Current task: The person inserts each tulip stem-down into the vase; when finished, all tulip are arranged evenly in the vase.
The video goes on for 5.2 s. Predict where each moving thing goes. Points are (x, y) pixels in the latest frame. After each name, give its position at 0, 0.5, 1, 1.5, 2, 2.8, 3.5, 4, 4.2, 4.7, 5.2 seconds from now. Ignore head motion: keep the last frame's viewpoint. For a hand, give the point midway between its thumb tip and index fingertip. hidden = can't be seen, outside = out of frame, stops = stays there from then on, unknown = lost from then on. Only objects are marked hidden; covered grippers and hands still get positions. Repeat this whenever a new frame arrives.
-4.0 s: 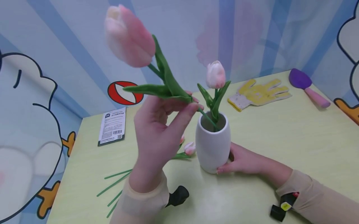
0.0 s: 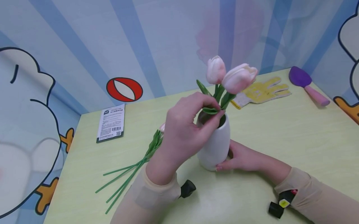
pink tulip with green stem: (228, 98) (229, 98) (228, 98) (232, 102) (231, 99) (235, 100) (232, 101) (228, 101) stops
left hand: (217, 111) (217, 109) (218, 107) (224, 107) (222, 104) (226, 106) (222, 107) (211, 102) (202, 101) (191, 108) (186, 116)

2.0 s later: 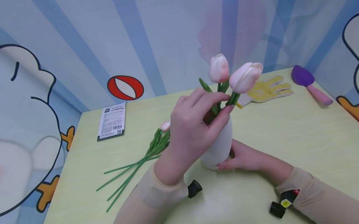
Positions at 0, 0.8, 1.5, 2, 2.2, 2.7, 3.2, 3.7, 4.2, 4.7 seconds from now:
left hand: (225, 103) (228, 105) (224, 106) (214, 101) (205, 100) (194, 107) (188, 115) (183, 121) (180, 126) (182, 131)

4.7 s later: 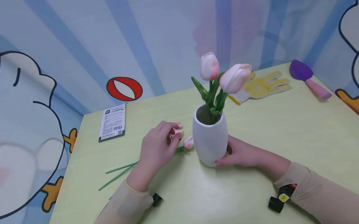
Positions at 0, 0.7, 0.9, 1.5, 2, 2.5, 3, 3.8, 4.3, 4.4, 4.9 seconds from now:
pink tulip with green stem: hidden (162, 147) (162, 147) (159, 149) (158, 149) (158, 149) (158, 147) (155, 142) (152, 137) (152, 137) (149, 133)
left hand: (180, 130) (158, 137) (156, 140) (150, 151) (149, 154) (150, 155) (150, 153) (149, 150) (148, 147) (148, 147) (145, 143)

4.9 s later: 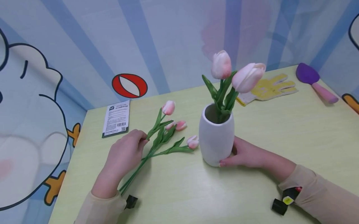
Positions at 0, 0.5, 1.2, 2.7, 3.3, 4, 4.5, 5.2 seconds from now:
pink tulip with green stem: (153, 131) (151, 125) (147, 120) (127, 113) (129, 115) (124, 116) (118, 118) (116, 118)
left hand: (149, 140) (148, 136) (147, 132) (137, 124) (142, 125) (143, 126) stops

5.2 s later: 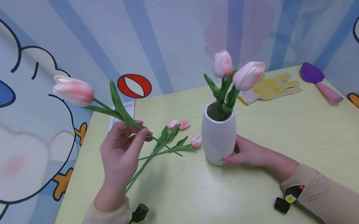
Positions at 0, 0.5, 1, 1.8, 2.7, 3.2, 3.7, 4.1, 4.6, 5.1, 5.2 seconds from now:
pink tulip with green stem: (121, 116) (125, 114) (126, 113) (113, 114) (97, 107) (82, 103) (76, 98) (66, 95) (63, 94) (69, 88) (73, 83)
left hand: (146, 127) (152, 124) (155, 125) (148, 121) (137, 112) (129, 106) (124, 101) (114, 97) (110, 95) (117, 90) (120, 88)

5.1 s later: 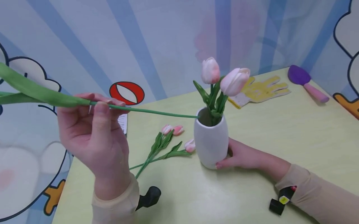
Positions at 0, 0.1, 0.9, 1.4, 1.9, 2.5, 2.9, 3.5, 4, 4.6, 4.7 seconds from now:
pink tulip with green stem: (56, 99) (60, 94) (109, 82) (130, 81) (159, 86) (178, 90) (187, 93) (193, 99) (200, 102) (209, 104) (211, 105)
left hand: (106, 100) (109, 97) (145, 93) (162, 95) (181, 102) (193, 105) (198, 108) (200, 107) (203, 110) stops

